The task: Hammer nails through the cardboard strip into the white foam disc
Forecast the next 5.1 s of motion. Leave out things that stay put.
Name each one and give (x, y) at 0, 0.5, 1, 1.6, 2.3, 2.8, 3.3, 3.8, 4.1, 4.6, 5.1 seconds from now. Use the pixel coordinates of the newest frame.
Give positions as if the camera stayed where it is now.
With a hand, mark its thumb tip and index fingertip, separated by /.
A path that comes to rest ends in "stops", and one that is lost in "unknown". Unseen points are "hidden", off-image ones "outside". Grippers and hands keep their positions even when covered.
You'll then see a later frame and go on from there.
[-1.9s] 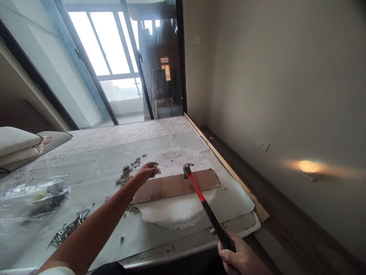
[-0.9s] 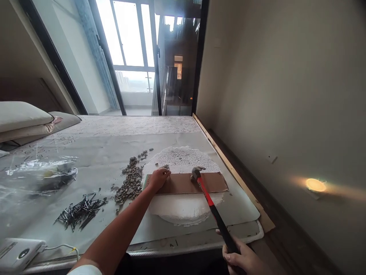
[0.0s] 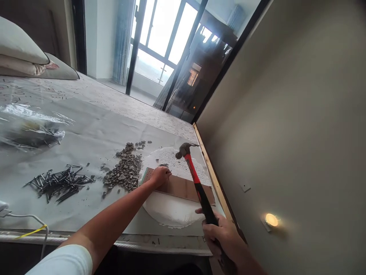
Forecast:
red and black claw hammer: (201, 191) (191, 199) (196, 195) (188, 200) (201, 208) (204, 213) (207, 215) (209, 218) (208, 217) (205, 217) (205, 216)
steel nail: hidden hidden hidden hidden hidden hidden (174, 158) (178, 170) (178, 169) (174, 171) (174, 174)
left hand: (171, 174)/(171, 176) (171, 174)/(170, 177) (171, 175)/(170, 178) (165, 170)/(167, 169) (161, 161)/(162, 160) (157, 157)/(157, 157) (172, 159)/(174, 155) (177, 171)/(180, 167) (180, 167)/(176, 169) (177, 170)/(175, 171) (176, 171)/(173, 173)
right hand: (202, 227)/(196, 215) (200, 232)/(192, 218) (200, 230)/(193, 217) (196, 233)/(189, 222) (206, 244)/(198, 232) (211, 253)/(202, 238) (213, 257)/(204, 240) (215, 257)/(205, 241) (213, 257)/(204, 242) (211, 257)/(201, 241) (210, 255)/(202, 242)

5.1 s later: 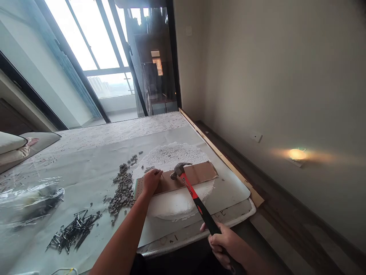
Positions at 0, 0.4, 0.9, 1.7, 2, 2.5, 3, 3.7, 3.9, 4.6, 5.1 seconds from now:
red and black claw hammer: (198, 202) (196, 206) (178, 183) (174, 189) (175, 186) (174, 196) (173, 198) (176, 198) (176, 202) (190, 204) (192, 204)
small bunch of nails: (149, 169) (149, 169) (149, 169) (149, 169) (149, 169) (149, 169) (149, 169) hidden hidden (142, 177) (143, 175)
left hand: (162, 171)/(162, 175) (163, 174)/(163, 178) (162, 175)/(162, 178) (163, 175)/(163, 177) (162, 176)/(163, 178) (162, 176)/(163, 178) (162, 178)/(162, 180) (148, 174)/(150, 175) (148, 174)/(152, 175) (142, 178)/(143, 175) (143, 175)/(146, 174)
right hand: (211, 241)/(203, 230) (206, 241)/(200, 231) (188, 223)/(184, 205) (187, 228)/(182, 214) (186, 225)/(182, 213) (187, 230)/(181, 218) (187, 230)/(182, 219) (188, 231)/(182, 219) (188, 234)/(183, 222) (204, 242)/(196, 234) (204, 243)/(197, 233)

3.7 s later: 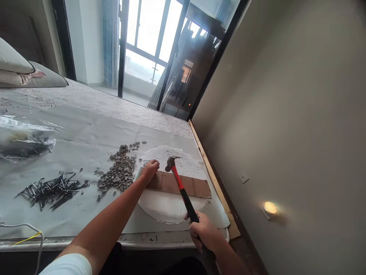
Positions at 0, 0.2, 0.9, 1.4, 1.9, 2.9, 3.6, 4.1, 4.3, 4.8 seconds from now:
red and black claw hammer: (185, 197) (184, 201) (191, 208) (193, 209) (193, 208) (195, 209) (197, 211) stops
small bunch of nails: hidden hidden (149, 164) (152, 164) (155, 164) (166, 169) (166, 169) (166, 169) (166, 169) (171, 170)
left hand: (158, 165)/(159, 166) (157, 165)/(160, 167) (148, 166)/(150, 163) (149, 163)/(151, 163) (147, 163)/(151, 163) unknown
right hand: (192, 230)/(185, 218) (190, 232)/(184, 220) (196, 246)/(188, 236) (197, 246)/(190, 235) (197, 245)/(189, 234) (199, 244)/(191, 234) (202, 248)/(194, 237) (200, 249)/(191, 237) (201, 249)/(192, 237) (203, 249)/(194, 237)

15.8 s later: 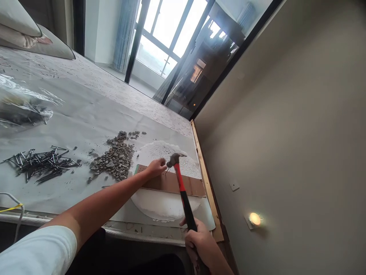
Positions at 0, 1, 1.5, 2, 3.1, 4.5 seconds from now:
red and black claw hammer: (185, 199) (187, 211) (187, 221) (188, 217) (202, 212) (199, 213)
steel nail: hidden hidden (107, 186) (124, 173) (172, 166) (167, 173)
left hand: (165, 167)/(165, 167) (158, 156)/(160, 157) (106, 188)/(105, 190) (128, 174)/(123, 178) (178, 162)/(169, 169) (171, 170)/(164, 172)
right hand: (187, 236)/(182, 225) (186, 247)/(181, 236) (184, 257)/(177, 245) (185, 254)/(177, 238) (203, 251)/(194, 234) (201, 234)/(189, 230)

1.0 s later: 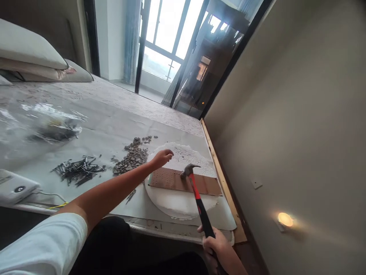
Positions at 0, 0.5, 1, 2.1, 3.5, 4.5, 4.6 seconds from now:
red and black claw hammer: (201, 206) (202, 215) (203, 212) (216, 207) (214, 208) (199, 192) (204, 191)
steel nail: hidden (128, 186) (141, 173) (184, 165) (180, 171) stops
left hand: (169, 156)/(172, 157) (127, 187)/(127, 189) (144, 174)/(140, 178) (189, 160)/(181, 167) (184, 168)/(177, 170) (181, 170)/(180, 172) (181, 171)/(180, 172)
right hand: (202, 239)/(197, 230) (202, 249)/(194, 239) (203, 246)/(194, 232) (220, 245)/(210, 228) (217, 228)/(205, 225) (205, 218)/(200, 209) (205, 218)/(201, 209)

